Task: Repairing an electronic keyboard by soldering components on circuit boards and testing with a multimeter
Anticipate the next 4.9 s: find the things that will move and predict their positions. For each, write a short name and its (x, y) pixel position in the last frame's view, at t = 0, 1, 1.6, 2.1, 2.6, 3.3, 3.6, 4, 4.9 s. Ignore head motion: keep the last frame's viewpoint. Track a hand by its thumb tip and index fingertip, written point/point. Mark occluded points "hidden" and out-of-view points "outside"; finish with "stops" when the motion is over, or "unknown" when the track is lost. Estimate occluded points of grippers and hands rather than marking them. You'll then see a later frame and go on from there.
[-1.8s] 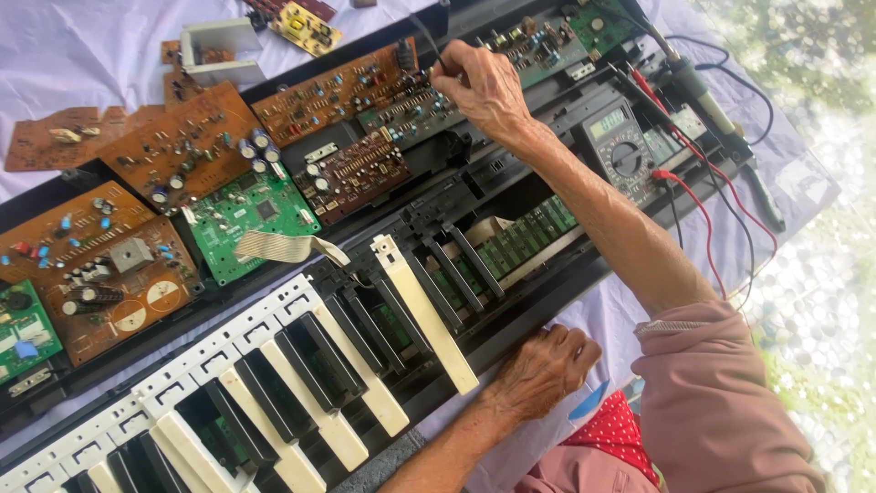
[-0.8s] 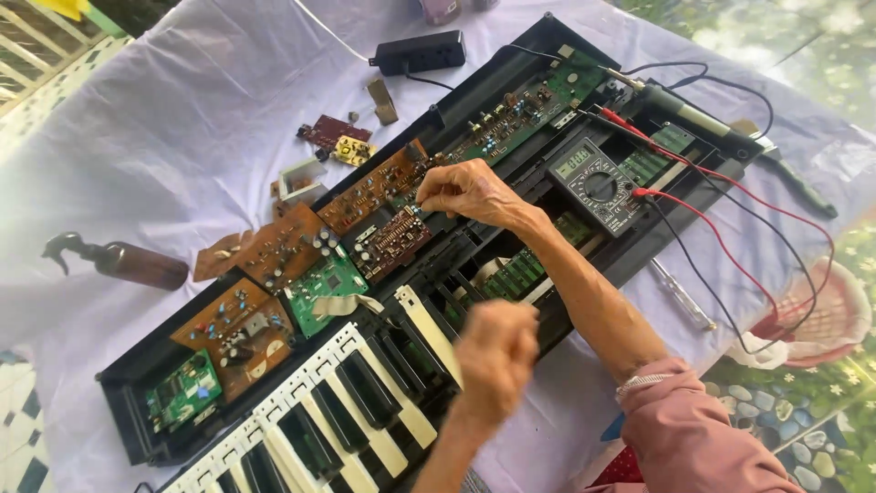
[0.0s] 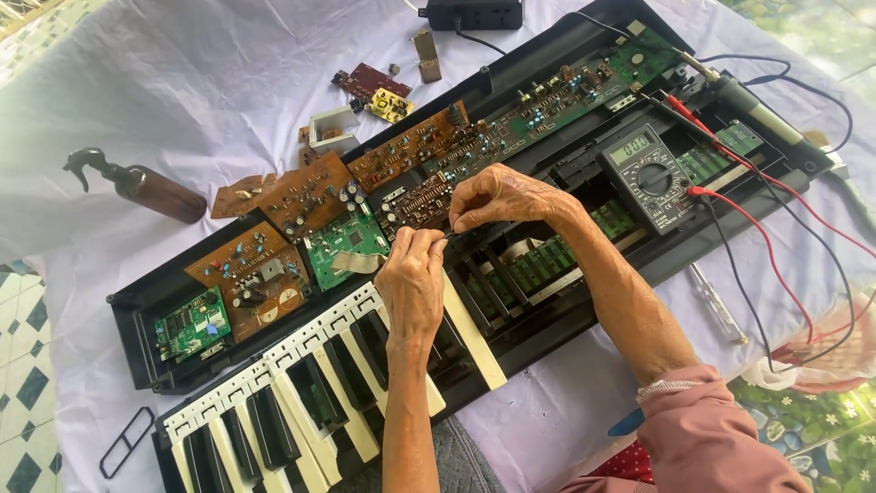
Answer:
left hand: (441, 238)/(441, 240) (440, 247)/(438, 251) (436, 240)/(438, 250) (436, 238)/(435, 238) (436, 238)/(435, 252) (424, 233)/(425, 233) (434, 238)/(432, 239) (433, 239)/(433, 250) (431, 235)/(433, 235)

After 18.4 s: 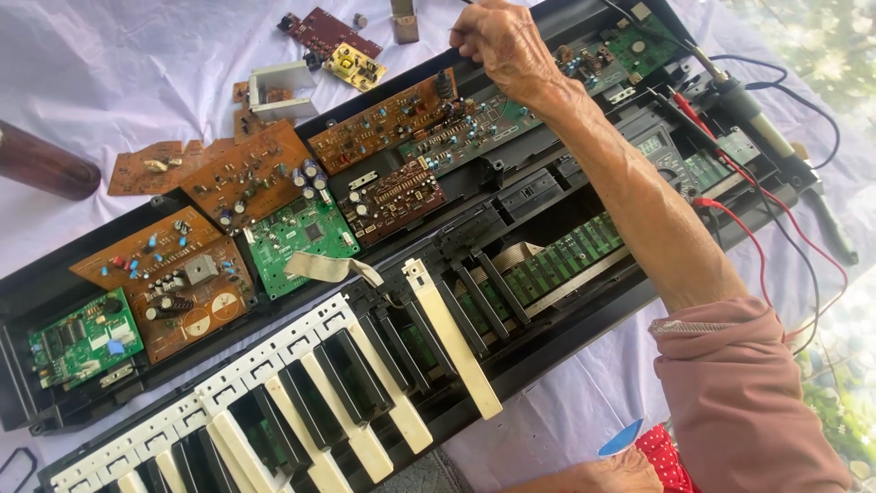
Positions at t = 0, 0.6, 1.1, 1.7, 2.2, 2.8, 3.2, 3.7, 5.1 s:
short thin black wire: (467, 4) (437, 87) (419, 104) (435, 184) (419, 219) (416, 238) (426, 241) (431, 243) (434, 166)
right hand: (461, 39)/(453, 47) (451, 96)/(453, 99) (442, 100)/(441, 100) (441, 187)/(445, 184) (420, 218)/(431, 208) (416, 235)/(428, 229) (428, 244)/(436, 234) (433, 241)/(439, 233) (442, 161)/(446, 158)

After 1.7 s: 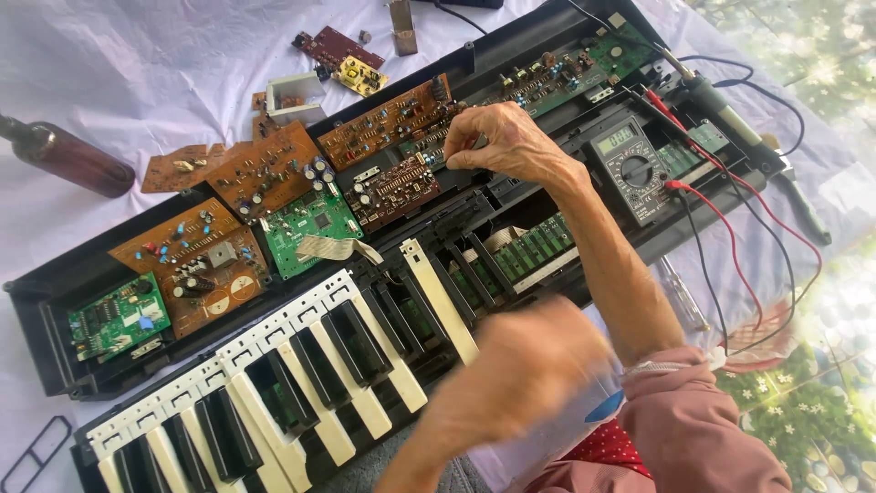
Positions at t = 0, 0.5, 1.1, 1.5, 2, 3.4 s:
short thin black wire: (441, 167) (427, 197) (425, 214) (433, 216) (438, 218) (440, 154)
left hand: (551, 321)/(561, 323) (406, 221)/(402, 210) (415, 223)/(412, 226) (416, 219)/(419, 228) (420, 216)/(423, 222) (597, 416)/(581, 412)
right hand: (446, 170)/(449, 167) (428, 195)/(438, 187) (425, 210)/(435, 205) (434, 218)/(442, 209) (439, 215)/(445, 210) (447, 150)/(451, 147)

